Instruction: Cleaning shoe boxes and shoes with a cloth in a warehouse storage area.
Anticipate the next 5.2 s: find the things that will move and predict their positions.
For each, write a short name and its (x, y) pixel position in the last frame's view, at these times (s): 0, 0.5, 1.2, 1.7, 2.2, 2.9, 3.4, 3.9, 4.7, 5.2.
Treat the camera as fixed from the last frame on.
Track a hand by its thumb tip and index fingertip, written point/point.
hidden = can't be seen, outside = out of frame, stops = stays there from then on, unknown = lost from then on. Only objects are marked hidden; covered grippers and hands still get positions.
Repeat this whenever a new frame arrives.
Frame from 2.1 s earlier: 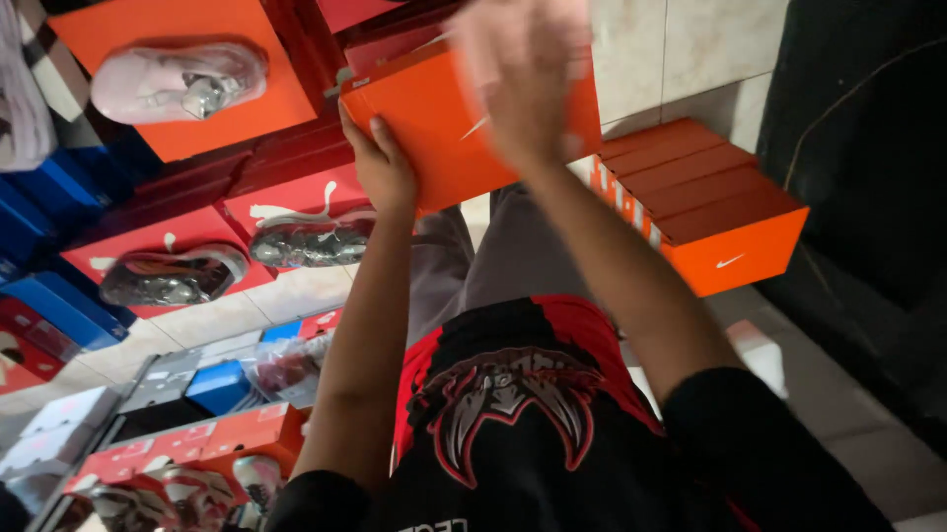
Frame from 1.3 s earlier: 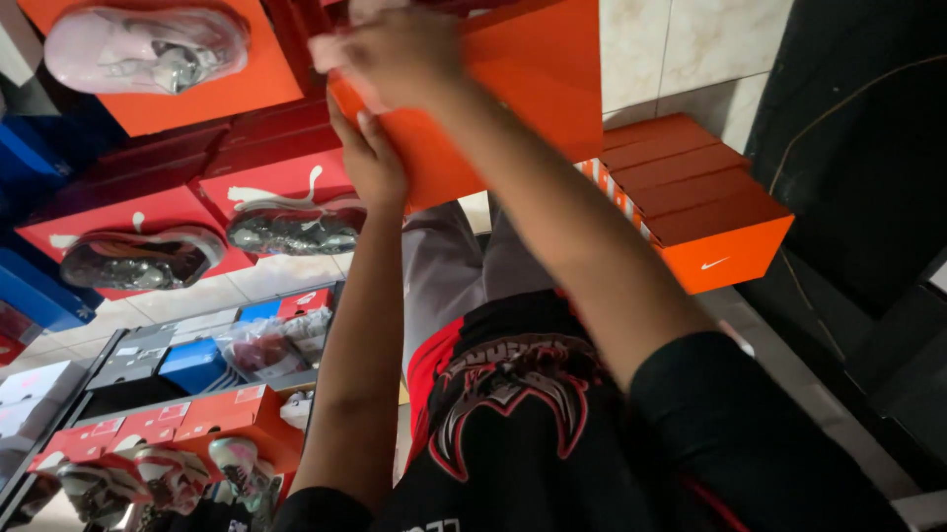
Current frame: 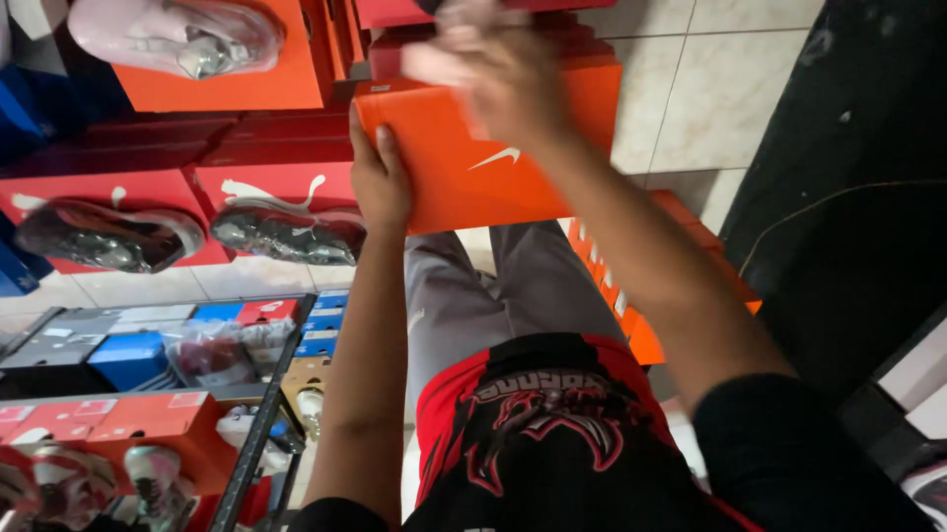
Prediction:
orange Nike shoe box: (488, 148) (491, 144) (488, 152) (485, 151) (482, 158) (487, 150) (492, 147) (486, 143) (487, 145) (506, 120)
pink cloth: (462, 56) (507, 127) (548, 81) (511, 73) (483, 96) (470, 137) (587, 126) (596, 107) (586, 218) (613, 32)
left hand: (381, 132)/(352, 107) (375, 136)/(360, 105) (364, 136)/(353, 94) (353, 140)/(350, 94) (341, 182)/(308, 117) (399, 138)/(368, 102) (423, 134)/(369, 94) (422, 137)/(365, 94) (423, 129)/(368, 89) (452, 240)/(422, 218)
right hand: (465, 80)/(445, 53) (477, 180)/(465, 141) (493, 133)/(513, 96) (474, 116)/(481, 71) (449, 152)/(436, 106) (454, 190)/(444, 157) (591, 116)/(611, 83) (594, 100)/(602, 76) (589, 206)/(601, 186) (605, 51)/(630, 0)

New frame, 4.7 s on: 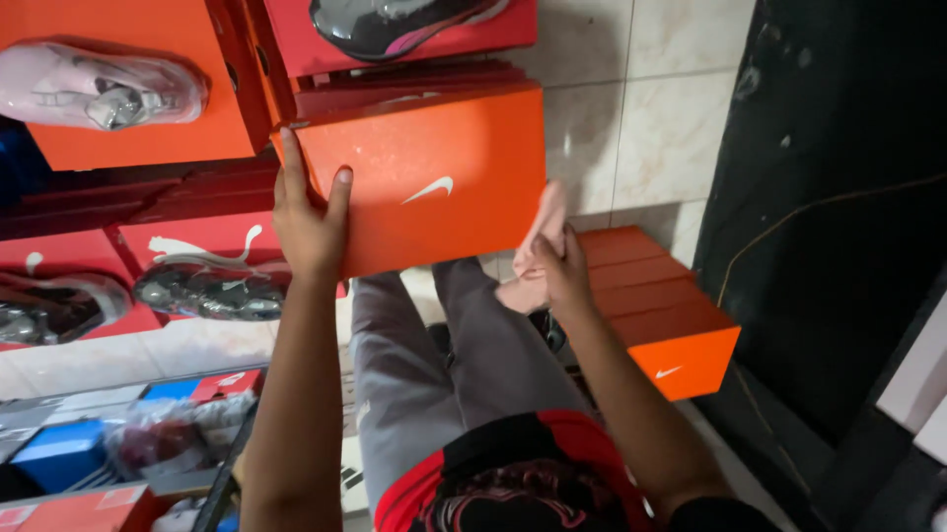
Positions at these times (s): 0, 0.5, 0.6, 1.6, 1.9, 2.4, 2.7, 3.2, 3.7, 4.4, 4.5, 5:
orange Nike shoe box: (417, 179) (432, 151) (433, 146) (425, 153) (421, 154) (420, 155) (422, 150) (420, 155) (399, 148) (405, 148) (404, 145) (405, 140)
pink cloth: (536, 251) (527, 60) (522, 62) (498, 201) (496, 87) (492, 105) (489, 249) (490, 90) (530, 204) (487, 249) (492, 235) (505, 207)
left hand: (347, 166)/(283, 127) (387, 280)/(356, 260) (379, 272)/(351, 251) (389, 172)/(332, 142) (381, 171)/(331, 142) (379, 175)/(329, 143) (381, 170)/(327, 136) (380, 169)/(331, 137) (373, 196)/(323, 180) (370, 132)/(291, 81) (370, 134)/(293, 84) (365, 132)/(284, 84)
right hand: (536, 238)/(547, 218) (521, 77)/(541, 30) (517, 60)/(534, 14) (480, 218)/(502, 188) (480, 105)/(495, 72) (476, 77)/(486, 52) (480, 233)/(495, 206) (479, 76)/(494, 51) (524, 201)/(543, 181) (487, 239)/(497, 233) (492, 226)/(505, 202) (496, 203)/(510, 189)

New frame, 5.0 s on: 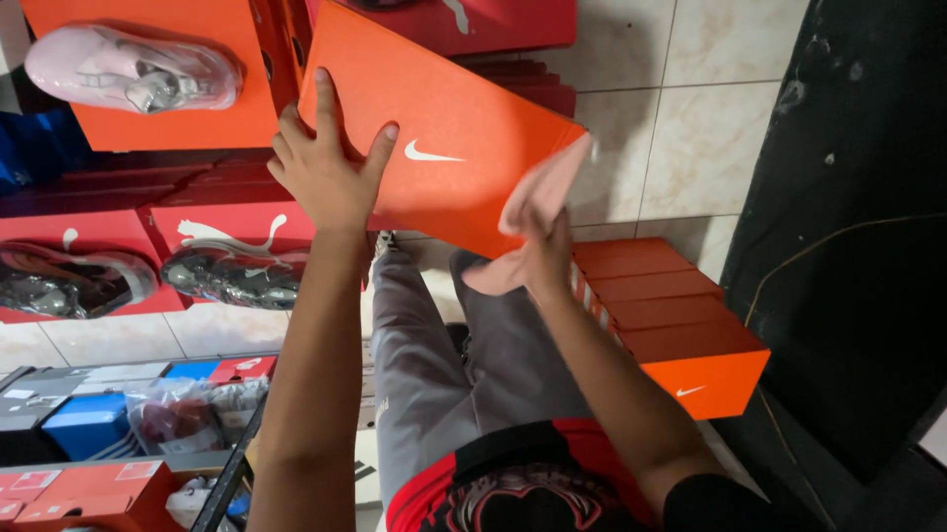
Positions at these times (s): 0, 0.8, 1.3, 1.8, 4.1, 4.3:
orange Nike shoe box: (435, 136) (448, 152) (443, 159) (453, 132) (442, 38) (436, 21)
pink cloth: (533, 210) (557, 243) (593, 199) (443, 64) (411, 30) outside
left hand: (395, 126)/(318, 75) (378, 158)/(330, 106) (227, 158)/(265, 102) outside outside outside
right hand: (524, 206)/(538, 192) (567, 233)/(552, 225) (599, 202)/(626, 178) (417, 49)/(443, 55) (389, 59)/(404, 28) outside

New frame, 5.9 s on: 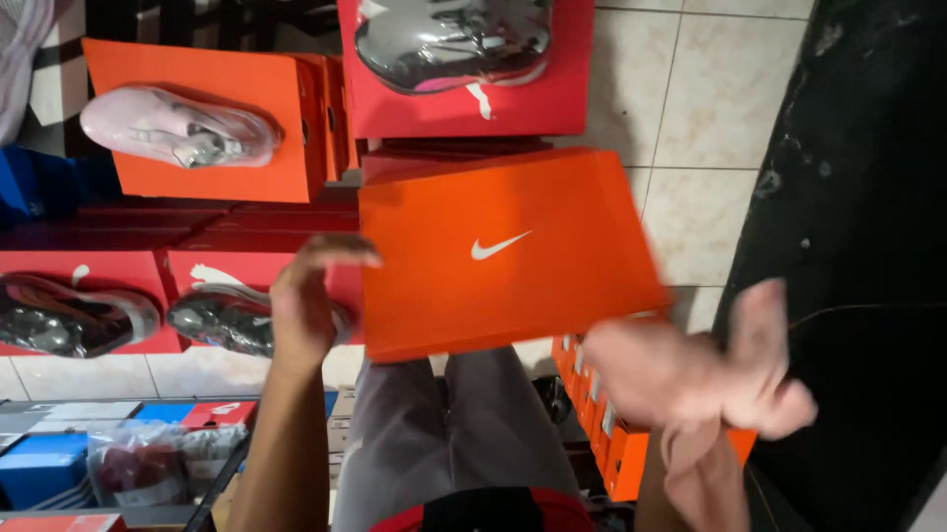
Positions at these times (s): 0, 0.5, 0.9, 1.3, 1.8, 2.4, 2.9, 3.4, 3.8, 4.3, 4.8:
orange Nike shoe box: (506, 251) (492, 230) (501, 373) (635, 496) outside outside (723, 505) (707, 507) (707, 506) (701, 487) (701, 509)
pink cloth: (703, 377) (599, 271) (640, 457) outside outside outside (582, 518) (624, 516) (640, 491) (600, 403) (636, 487)
left hand: (302, 291)/(361, 248) (414, 238)/(385, 212) (389, 382)/(365, 311) outside/(558, 440) outside/(742, 522) outside/(791, 523) (739, 509)/(710, 470) (698, 495)/(676, 458) (701, 502)/(682, 465) (698, 493)/(681, 462) (698, 511)/(682, 479)
right hand: (684, 364)/(724, 334) (584, 259)/(633, 229) (643, 455)/(669, 433) outside outside outside (617, 528)/(588, 507) outside/(628, 505) (660, 513)/(626, 481) (615, 417)/(607, 400) (654, 507)/(629, 483)

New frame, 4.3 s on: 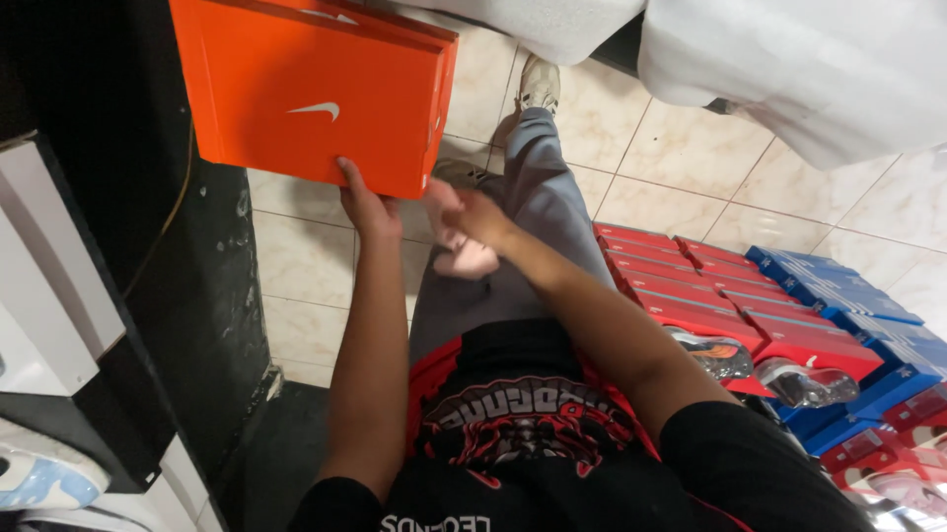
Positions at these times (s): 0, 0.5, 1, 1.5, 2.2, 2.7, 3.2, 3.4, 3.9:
pink cloth: (459, 236) (435, 188) (440, 181) (560, 162) (674, 331) (812, 316) (854, 172) outside outside
left hand: (340, 147)/(355, 150) (342, 140)/(356, 141) (347, 136)/(354, 141) (379, 159)/(374, 141) (605, 241)/(619, 226) (784, 4)/outside outside unknown
right hand: (443, 218)/(444, 207) (413, 167)/(430, 139) (416, 164)/(435, 141) (560, 141)/(567, 136) (718, 344)/(726, 308) (885, 334)/(870, 283) outside/(938, 135) outside outside

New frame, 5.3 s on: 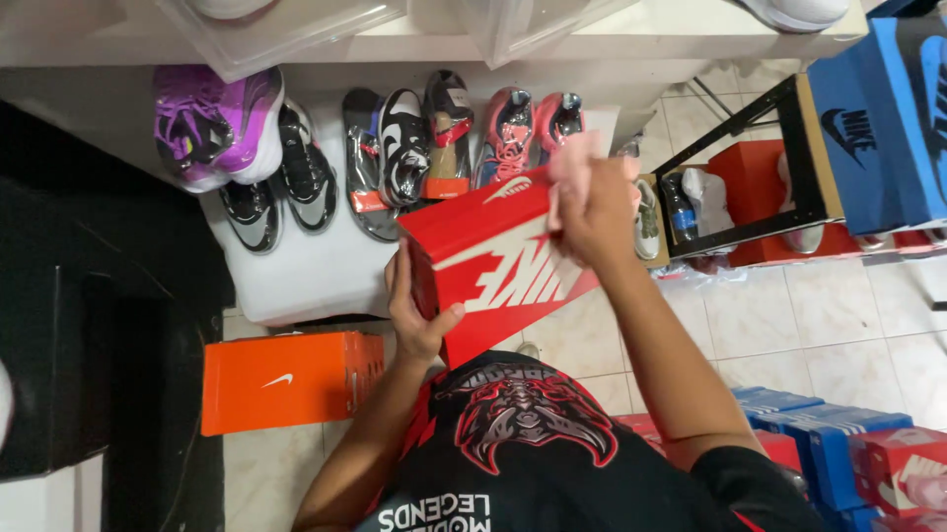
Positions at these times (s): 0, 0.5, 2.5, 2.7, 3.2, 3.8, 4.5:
pink cloth: (584, 185) (543, 193) (469, 252) (585, 146) (546, 165) (445, 228) (473, 181)
red Nike shoe box with white lettering: (503, 266) (505, 261) (512, 216) (488, 237) (494, 231) (488, 202) (488, 195)
left hand: (461, 308)/(403, 242) (483, 329)/(430, 263) (440, 270)/(375, 220) (436, 275)/(378, 219) (436, 278)/(366, 222) (405, 260)/(343, 212) (394, 257)/(349, 212)
right hand: (551, 198)/(561, 182) (526, 217)/(516, 198) (452, 304)/(430, 242) (536, 187)/(547, 139) (494, 214)/(497, 162) (416, 284)/(383, 245) (446, 252)/(424, 204)

